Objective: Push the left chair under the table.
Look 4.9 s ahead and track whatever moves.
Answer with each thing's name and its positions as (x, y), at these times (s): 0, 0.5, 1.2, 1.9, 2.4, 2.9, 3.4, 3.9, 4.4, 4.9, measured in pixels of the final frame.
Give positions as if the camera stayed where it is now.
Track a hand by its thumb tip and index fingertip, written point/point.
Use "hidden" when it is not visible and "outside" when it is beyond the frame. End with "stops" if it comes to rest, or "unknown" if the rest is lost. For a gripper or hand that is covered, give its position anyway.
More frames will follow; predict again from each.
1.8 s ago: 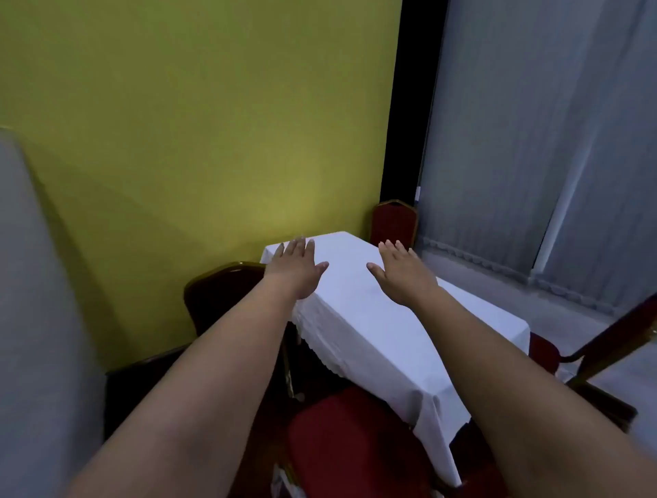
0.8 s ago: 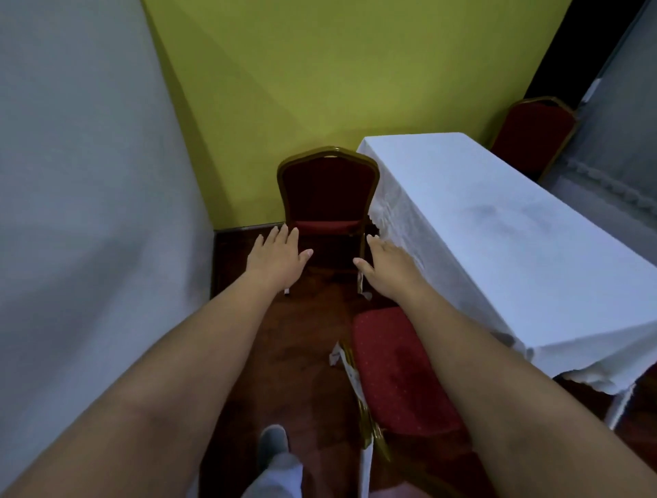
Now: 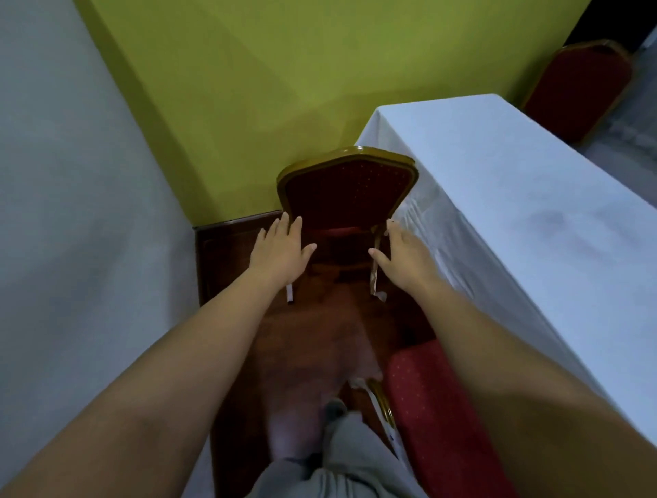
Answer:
red padded chair with gold frame: (344, 205) (345, 172) (341, 166) (321, 193) (311, 205) (298, 214) (322, 191) (336, 173) (320, 171) (311, 172)
left hand: (311, 240)/(296, 212) (327, 175)/(311, 149) (335, 165)/(317, 138) (295, 171)/(288, 157) (282, 178)/(272, 162) (269, 176)/(260, 161) (304, 158)/(295, 146) (323, 141)/(323, 131) (314, 141)/(322, 130) (309, 136)/(320, 128)
right hand: (372, 247)/(388, 220) (374, 171)/(396, 145) (369, 166)/(380, 142) (337, 202)/(352, 181) (324, 211)/(334, 183) (301, 221)/(314, 194) (333, 196)/(347, 174) (344, 179)/(367, 156) (327, 178)/(351, 159) (317, 178)/(353, 165)

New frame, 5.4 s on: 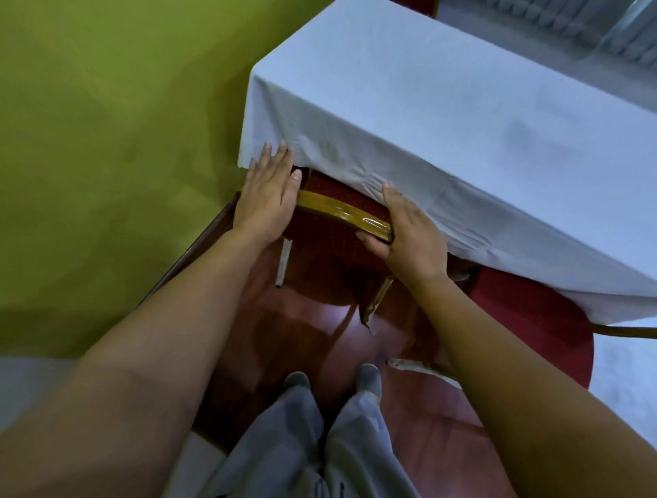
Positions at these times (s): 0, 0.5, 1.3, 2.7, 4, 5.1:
red padded chair with gold frame: (334, 224) (332, 194) (334, 181) (344, 143) (311, 160) outside
left hand: (295, 171)/(287, 146) (296, 137)/(291, 116) (311, 129)/(297, 109) (324, 88)/(314, 80) (280, 106)/(261, 88) (426, 243)/(419, 211)
right hand: (359, 230)/(388, 187) (356, 192)/(383, 153) (361, 176)/(384, 154) (371, 135)/(384, 133) (332, 154)/(352, 131) (483, 285)/(505, 259)

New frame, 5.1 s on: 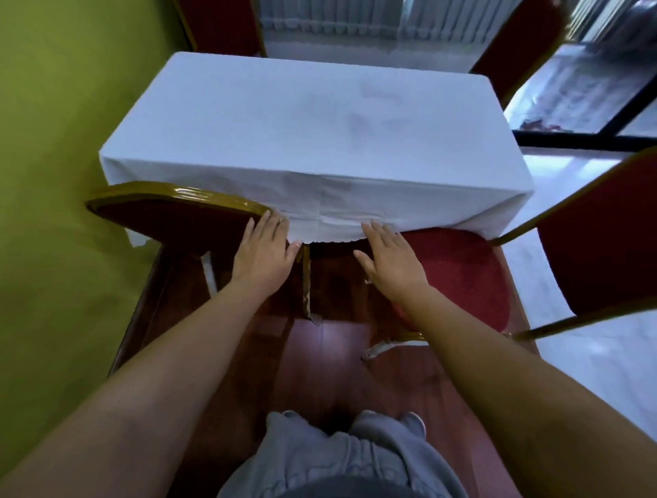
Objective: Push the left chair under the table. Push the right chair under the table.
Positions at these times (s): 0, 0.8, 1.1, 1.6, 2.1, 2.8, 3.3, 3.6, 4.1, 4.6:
red padded chair with gold frame: (477, 277) (477, 277) (477, 277) (656, 242) outside outside outside outside outside outside
left hand: (297, 238)/(283, 215) (541, 276)/(522, 250) (581, 261)/(561, 238) (636, 217)/(617, 196) outside/(640, 190) outside outside outside outside/(648, 368) outside/(634, 366)
right hand: (357, 250)/(366, 222) (595, 291)/(610, 269) outside outside outside outside outside outside outside outside/(647, 275)

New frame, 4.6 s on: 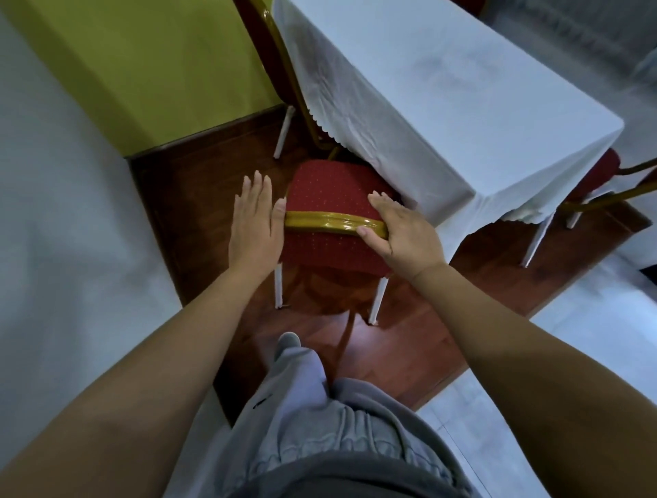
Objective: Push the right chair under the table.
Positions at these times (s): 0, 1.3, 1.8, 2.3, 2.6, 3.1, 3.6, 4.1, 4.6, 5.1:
red padded chair with gold frame: (331, 232) (291, 228) (299, 193) (296, 173) (296, 167) (301, 154) (301, 154) (301, 156) (301, 154) (307, 147)
left hand: (278, 198)/(263, 176) (216, 175)/(206, 157) (236, 127)/(231, 113) (239, 97)/(241, 86) (241, 93)/(244, 81) (249, 78)/(253, 67) (255, 83)/(259, 71) (253, 81)/(259, 71) (251, 76)/(260, 65) (261, 67)/(268, 56)
right hand: (359, 224)/(370, 193) (295, 245)/(300, 207) (288, 188)/(303, 157) (270, 158)/(298, 134) (272, 152)/(303, 132) (277, 135)/(310, 117) (277, 136)/(310, 120) (275, 133)/(312, 117) (281, 131)/(315, 119) (289, 118)/(322, 105)

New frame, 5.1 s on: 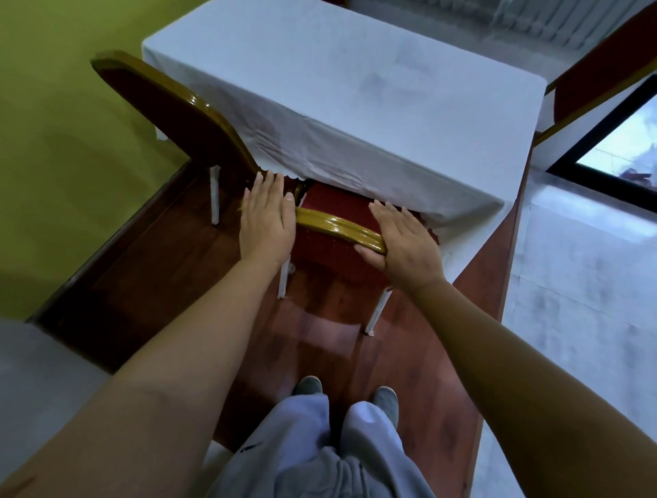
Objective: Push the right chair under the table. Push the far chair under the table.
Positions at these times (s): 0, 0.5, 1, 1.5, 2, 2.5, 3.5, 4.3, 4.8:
red padded chair with gold frame: (334, 236) (337, 222) (335, 221) (338, 223) (341, 223) (349, 220) (349, 220) (349, 220) hidden
left hand: (285, 193)/(275, 171) (292, 166)/(281, 146) (294, 165)/(281, 146) (301, 164)/(286, 145) (307, 167)/(298, 147) (394, 192)/(380, 161) (592, 233)/(573, 204) (627, 131)/(613, 115) (644, 92)/(627, 77)
right hand: (357, 240)/(376, 205) (358, 214)/(380, 182) (360, 212)/(393, 193) (369, 209)/(393, 186) (376, 213)/(393, 183) (444, 232)/(459, 207) (638, 266)/(656, 250) outside outside

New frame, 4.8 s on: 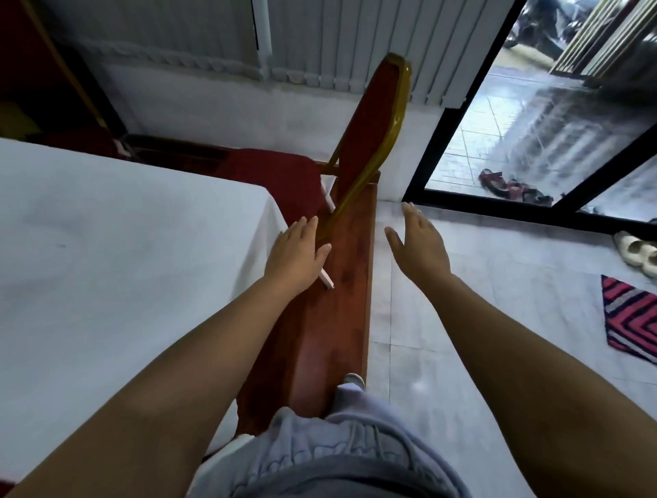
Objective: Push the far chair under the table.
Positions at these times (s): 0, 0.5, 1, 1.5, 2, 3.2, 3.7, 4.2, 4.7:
red padded chair with gold frame: (334, 173) (334, 173) (341, 127) (339, 129) (342, 129) (301, 110) (287, 98) (304, 96) (293, 96)
left hand: (328, 240)/(312, 213) (363, 169)/(347, 148) (384, 132)/(370, 111) (404, 121)/(386, 94) (405, 124)/(391, 99) (360, 86)/(344, 67) (343, 71)/(326, 53) (366, 57)/(345, 41) (348, 56)/(326, 42)
right hand: (388, 225)/(407, 201) (401, 145)/(415, 125) (394, 94)/(411, 75) (394, 70)/(406, 51) (393, 70)/(399, 48) (342, 35)/(343, 19) (323, 21)/(320, 6) (338, 12)/outside (316, 11)/outside

